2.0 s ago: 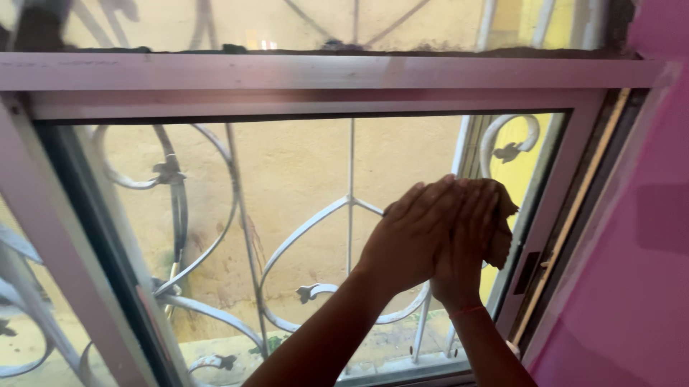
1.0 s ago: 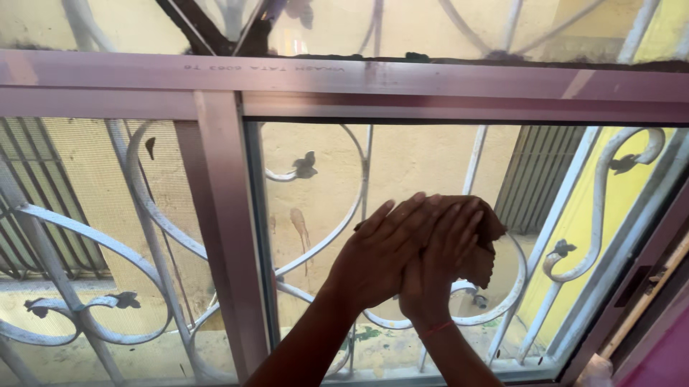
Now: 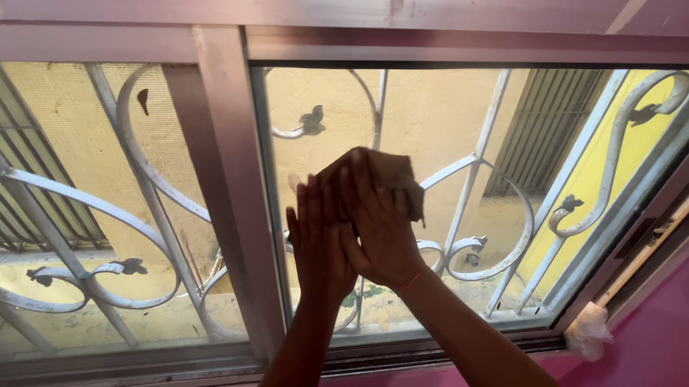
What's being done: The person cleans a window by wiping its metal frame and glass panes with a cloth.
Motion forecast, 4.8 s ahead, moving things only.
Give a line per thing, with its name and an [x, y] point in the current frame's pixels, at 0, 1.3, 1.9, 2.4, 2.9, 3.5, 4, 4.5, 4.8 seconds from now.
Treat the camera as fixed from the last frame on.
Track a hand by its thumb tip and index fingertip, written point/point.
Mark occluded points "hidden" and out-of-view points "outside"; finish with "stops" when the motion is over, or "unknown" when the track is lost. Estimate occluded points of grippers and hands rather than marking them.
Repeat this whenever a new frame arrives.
brown cleaning cloth: [371, 188] [486, 190] [580, 190] [647, 208] [620, 230] [544, 232] [474, 217] [417, 213] [388, 229]
left hand: [348, 224]/[331, 185] [473, 217]/[436, 189] [547, 213]/[550, 175] [617, 213]/[648, 180] [613, 235]/[640, 208] [529, 244]/[560, 222] [448, 230]/[472, 198] [390, 237]/[390, 201] [377, 259]/[352, 227]
right hand: [347, 223]/[352, 168] [469, 221]/[462, 179] [558, 213]/[566, 172] [626, 215]/[650, 181] [603, 232]/[632, 214] [536, 238]/[561, 219] [450, 222]/[483, 197] [391, 234]/[416, 191] [367, 259]/[375, 215]

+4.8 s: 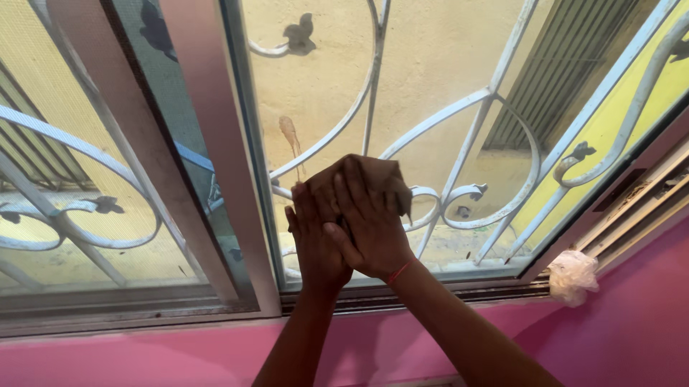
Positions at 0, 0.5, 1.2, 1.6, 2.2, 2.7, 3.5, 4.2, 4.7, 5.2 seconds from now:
brown cleaning cloth: [358, 190] [373, 206] [482, 220] [539, 215] [591, 210] [610, 159] [424, 89] [445, 130] [550, 159] [671, 177]
left hand: [347, 222]/[320, 188] [380, 226]/[336, 197] [461, 245]/[442, 211] [518, 231]/[524, 197] [593, 217]/[616, 202] [586, 176]/[627, 142] [386, 137]/[371, 69] [420, 172]/[388, 120] [518, 184]/[518, 132] [633, 176]/[687, 139]
right hand: [333, 223]/[343, 175] [358, 240]/[340, 206] [465, 245]/[466, 207] [526, 231]/[543, 197] [585, 221]/[593, 200] [592, 158]/[627, 140] [355, 142]/[406, 47] [409, 177]/[412, 115] [517, 185]/[542, 132] [632, 171]/outside

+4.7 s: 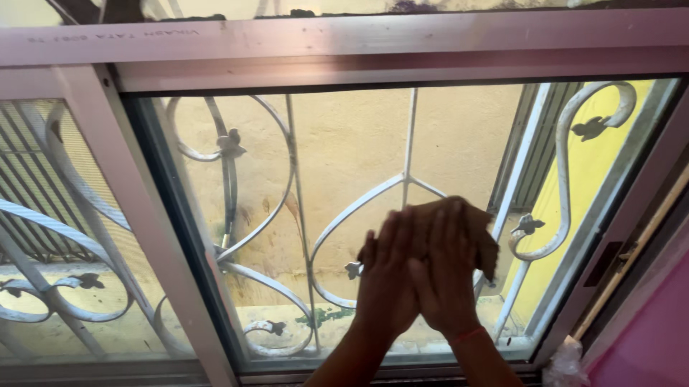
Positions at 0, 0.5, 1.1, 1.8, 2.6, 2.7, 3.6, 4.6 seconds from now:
brown cleaning cloth: [441, 236] [544, 253] [438, 89] outside outside outside outside outside
left hand: [419, 259]/[412, 213] [513, 251]/[546, 219] [399, 111]/[430, 54] outside unknown
right hand: [414, 261]/[434, 213] [513, 247]/[558, 222] [385, 137]/[470, 41] outside outside outside unknown

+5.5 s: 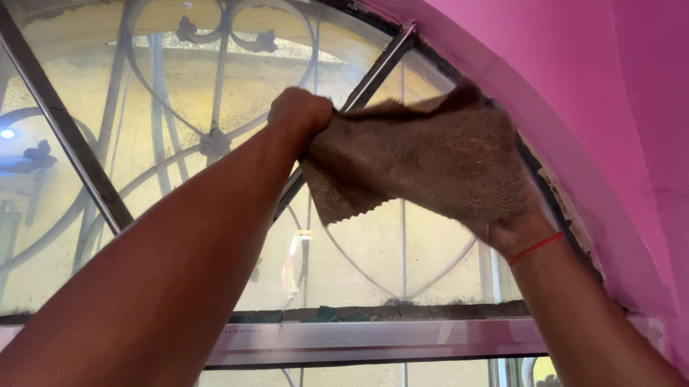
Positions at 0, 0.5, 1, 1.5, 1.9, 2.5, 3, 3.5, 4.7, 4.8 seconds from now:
brown cleaning cloth: [415, 156] [339, 224] [363, 214] [375, 231] [400, 206] [394, 187] [400, 171] [398, 220] [435, 203] [438, 209]
left hand: [337, 97]/[316, 110] [342, 96]/[318, 107] [336, 146]/[310, 152] [339, 148]/[312, 151] [347, 156]/[343, 148] [345, 160]/[346, 152] [364, 158]/[361, 154] [376, 203]/[371, 167] [422, 196]/[421, 161] [430, 211]/[425, 171]
right hand: [514, 132]/[463, 134] [402, 228]/[386, 214] [438, 217]/[425, 224] [442, 187]/[451, 203] [477, 163]/[481, 157] [396, 183]/[439, 148] [397, 167]/[430, 131] [394, 215]/[407, 172] [428, 215]/[430, 167] [430, 226]/[431, 177]

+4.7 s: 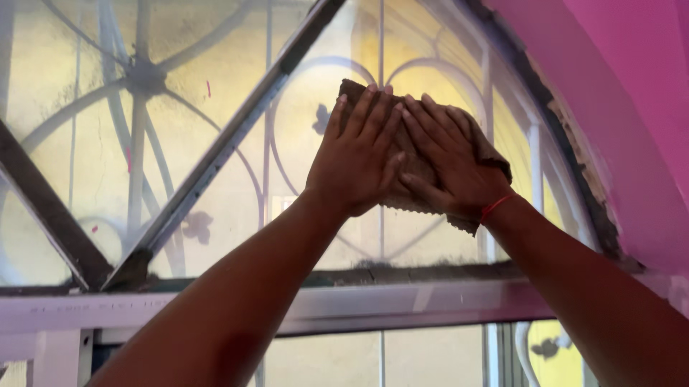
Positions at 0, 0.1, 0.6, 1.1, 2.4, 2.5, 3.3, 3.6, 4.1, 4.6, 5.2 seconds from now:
brown cleaning cloth: [415, 159] [417, 167] [444, 143] [456, 123] [463, 177] [456, 167] [434, 113] [403, 154] [397, 152] [424, 104] [447, 152]
left hand: [397, 151]/[394, 102] [407, 170]/[400, 115] [435, 143]/[426, 87] [451, 121]/[443, 69] [452, 183]/[447, 123] [447, 173]/[440, 116] [428, 114]/[424, 58] [391, 164]/[388, 104] [386, 164]/[376, 101] [415, 112]/[405, 54] [439, 160]/[429, 98]
right hand: [403, 175]/[407, 110] [406, 191]/[408, 123] [438, 163]/[438, 98] [453, 139]/[455, 81] [450, 199]/[455, 129] [444, 188]/[451, 120] [428, 130]/[436, 68] [388, 171]/[401, 106] [392, 176]/[386, 110] [420, 122]/[417, 62] [442, 173]/[440, 110]

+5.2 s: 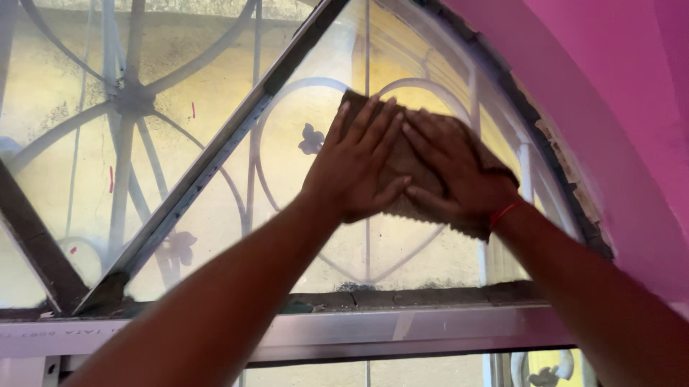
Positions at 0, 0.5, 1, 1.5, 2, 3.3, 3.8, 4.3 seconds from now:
brown cleaning cloth: [415, 167] [425, 128] [430, 166] [422, 129] [392, 167] [395, 171] [415, 129] [433, 199]
left hand: [406, 175]/[395, 111] [416, 137]/[408, 79] [419, 176]/[415, 119] [408, 135]/[401, 81] [383, 171]/[374, 119] [382, 179]/[375, 121] [403, 130]/[394, 78] [425, 209]/[419, 152]
right hand: [409, 189]/[405, 123] [421, 150]/[419, 89] [417, 194]/[424, 125] [411, 146]/[415, 85] [380, 180]/[387, 120] [389, 192]/[386, 130] [408, 143]/[406, 86] [438, 215]/[429, 158]

